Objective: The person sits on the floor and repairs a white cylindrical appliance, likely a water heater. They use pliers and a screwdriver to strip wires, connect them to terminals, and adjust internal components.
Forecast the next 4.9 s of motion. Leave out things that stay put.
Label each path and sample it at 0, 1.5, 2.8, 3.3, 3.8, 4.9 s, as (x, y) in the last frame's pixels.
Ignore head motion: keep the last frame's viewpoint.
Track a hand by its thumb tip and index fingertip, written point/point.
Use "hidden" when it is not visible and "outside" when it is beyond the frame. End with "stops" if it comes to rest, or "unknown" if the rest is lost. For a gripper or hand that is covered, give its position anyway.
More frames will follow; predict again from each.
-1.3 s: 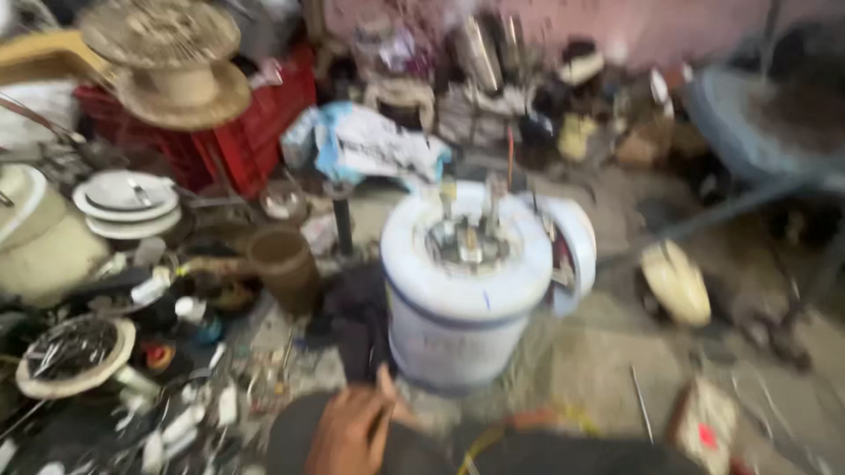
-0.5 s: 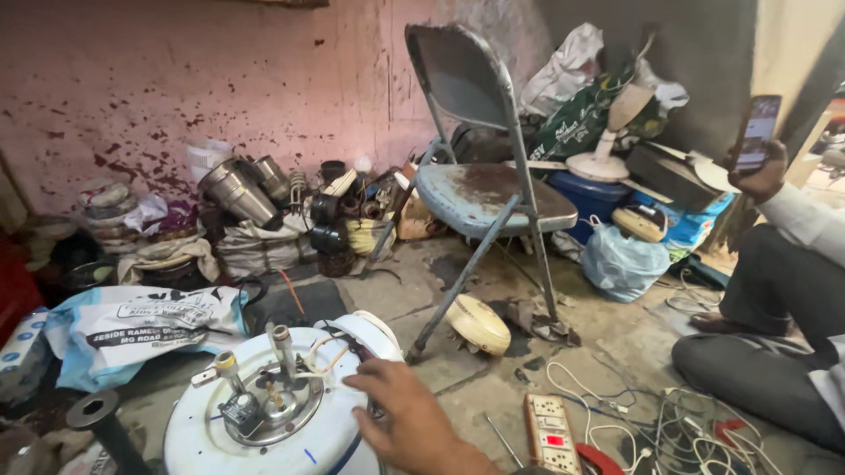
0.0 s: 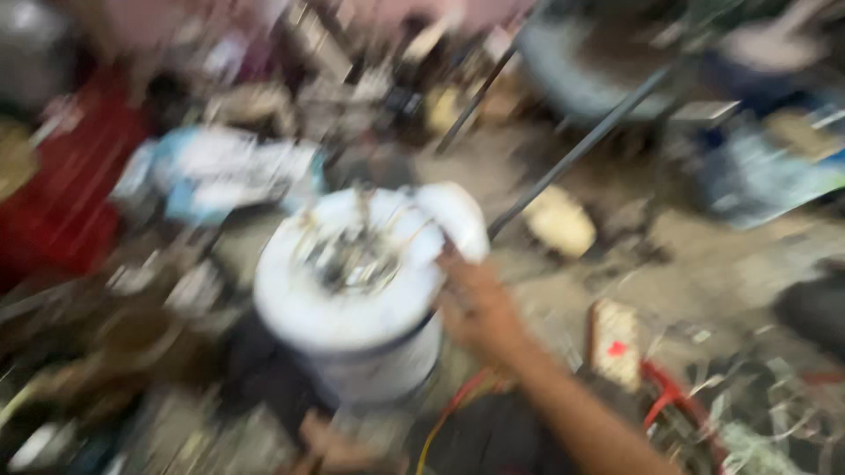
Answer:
left hand: (350, 407)/(346, 394) (330, 423)/(335, 426) (266, 425)/(263, 425) (259, 409)/(250, 414) (238, 390)/(234, 394) (235, 375)/(231, 380)
right hand: (438, 309)/(440, 281) (479, 379)/(479, 367) (483, 389)/(478, 373) (483, 392)/(480, 377) (479, 393)/(478, 378) (451, 335)/(454, 303)

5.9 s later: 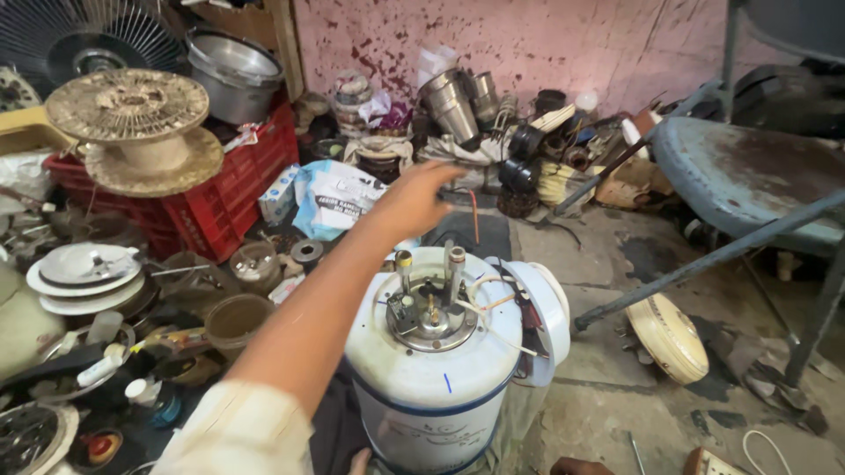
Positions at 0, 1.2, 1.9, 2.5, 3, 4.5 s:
left hand: (446, 209)/(460, 173) (411, 236)/(421, 233) (423, 254)/(429, 249) (421, 283)/(424, 278) (419, 279)/(409, 242) (422, 280)/(434, 277)

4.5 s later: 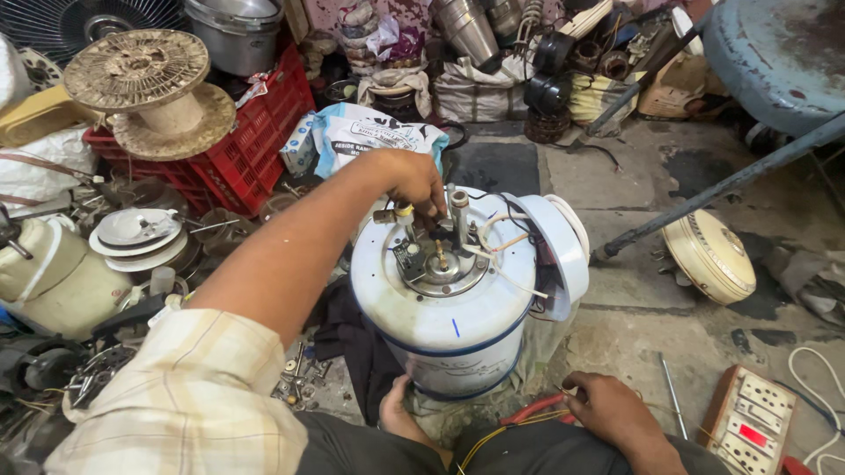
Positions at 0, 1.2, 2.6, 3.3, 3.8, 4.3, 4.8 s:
black lead wire: (456, 205) hidden (426, 195) (423, 198) (422, 186) (411, 187) (402, 190)
left hand: (427, 216)/(441, 212) (426, 226)/(426, 213) (388, 161)/(402, 152) (390, 163)/(393, 157) (406, 184)/(414, 164) (410, 178)/(409, 167) (386, 173)/(391, 169)
right hand: (569, 401)/(568, 388) (567, 405)/(565, 389) (424, 174)/(421, 160) (425, 180)/(418, 164) (430, 175)/(426, 181) (435, 186)/(432, 184) (437, 183)/(434, 182)

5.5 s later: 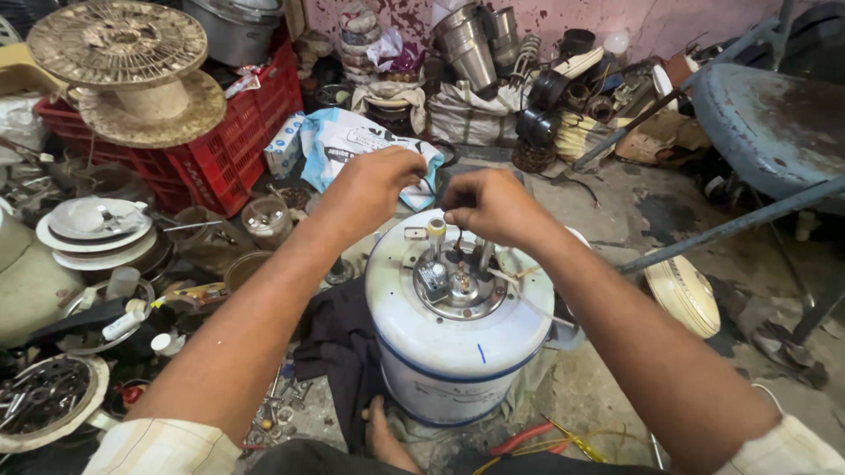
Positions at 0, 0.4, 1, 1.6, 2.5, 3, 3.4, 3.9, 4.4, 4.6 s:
black lead wire: (438, 201) (439, 205) (446, 220) (450, 221) (437, 209) (443, 215) (446, 211) (450, 212) (440, 210) (445, 215)
left hand: (416, 188)/(425, 173) (421, 190)/(438, 183) (428, 212)/(443, 207) (439, 222)/(454, 213) (421, 217)/(429, 208) (433, 222)/(440, 207) (443, 225)/(438, 210) (437, 223)/(439, 209) (443, 226)/(438, 204) (442, 214)/(440, 200)
right hand: (449, 219)/(446, 207) (457, 228)/(460, 224) (472, 205)/(459, 212) (464, 247)/(458, 248) (453, 243)/(448, 240) (454, 242)/(451, 238) (456, 238)/(453, 241) (451, 236)/(454, 243) (456, 224)/(439, 218) (454, 228)/(450, 225)

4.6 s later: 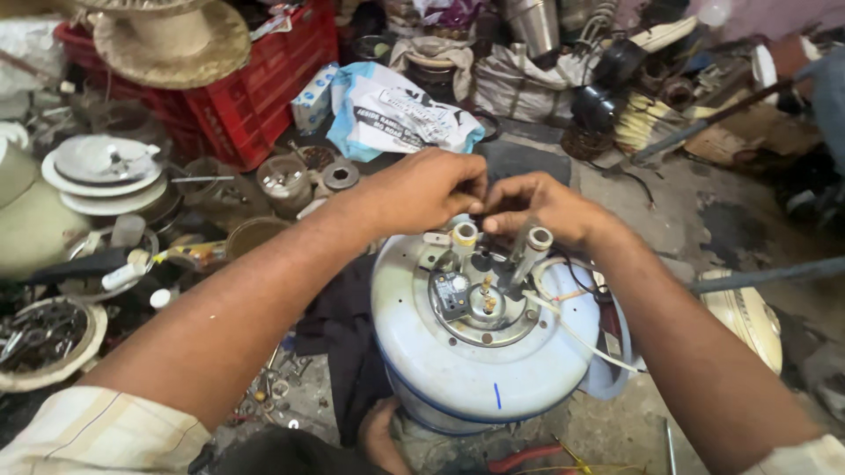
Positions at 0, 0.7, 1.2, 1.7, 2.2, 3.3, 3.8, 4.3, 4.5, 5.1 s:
black lead wire: (479, 211) (472, 202) (451, 198) hidden hidden (392, 193) (388, 194) (396, 194) (403, 194) (411, 201)
left hand: (476, 210)/(475, 194) (467, 205)/(463, 191) (460, 210)/(451, 187) (454, 208)/(429, 162) (436, 198)/(416, 166) (390, 175)/(396, 162) (392, 179)/(399, 167) (396, 182)/(404, 169) (395, 183)/(405, 171) (427, 207)/(418, 186)
right hand: (488, 227)/(483, 221) (495, 239)/(489, 240) (495, 247)/(488, 240) (493, 252)/(487, 238) (505, 245)/(480, 235) (486, 258)/(481, 243) (480, 262)/(488, 247) (490, 267)/(471, 237) (494, 260)/(478, 241) (496, 256)/(479, 241)

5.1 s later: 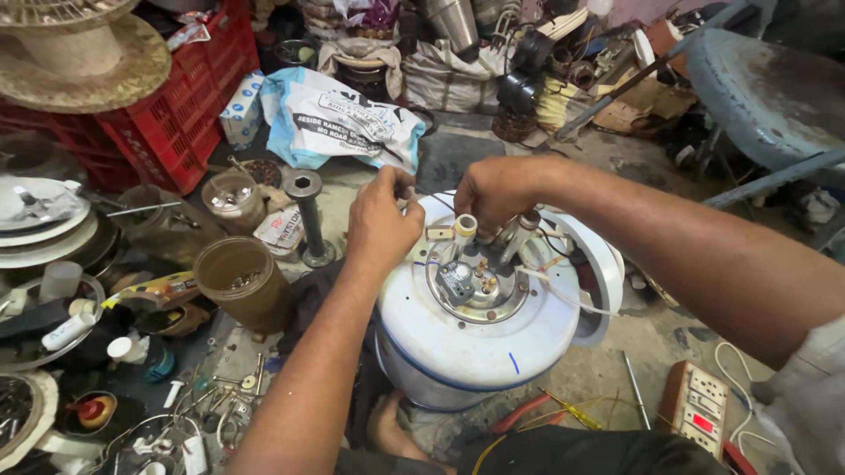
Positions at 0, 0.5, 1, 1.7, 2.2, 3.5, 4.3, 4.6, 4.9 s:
white cylindrical water heater: (475, 301) (479, 310) (497, 328) (498, 335) stops
small black rubber cap: hidden hidden (550, 282) (542, 264) (534, 248) (544, 408) (605, 468) outside (602, 468)
black lead wire: (436, 197) (466, 294) stops
left hand: (418, 203)/(406, 185) (431, 243)/(411, 216) (438, 322)/(382, 292) (549, 279)/(545, 256) (530, 261)/(542, 240) (532, 412)/(541, 383) outside/(600, 454) outside outside/(593, 463)
right hand: (491, 239)/(470, 228) (547, 198)/(539, 177) (566, 295)/(563, 276) (547, 273)/(540, 262) (545, 260)/(540, 251) outside outside outside outside/(684, 473)

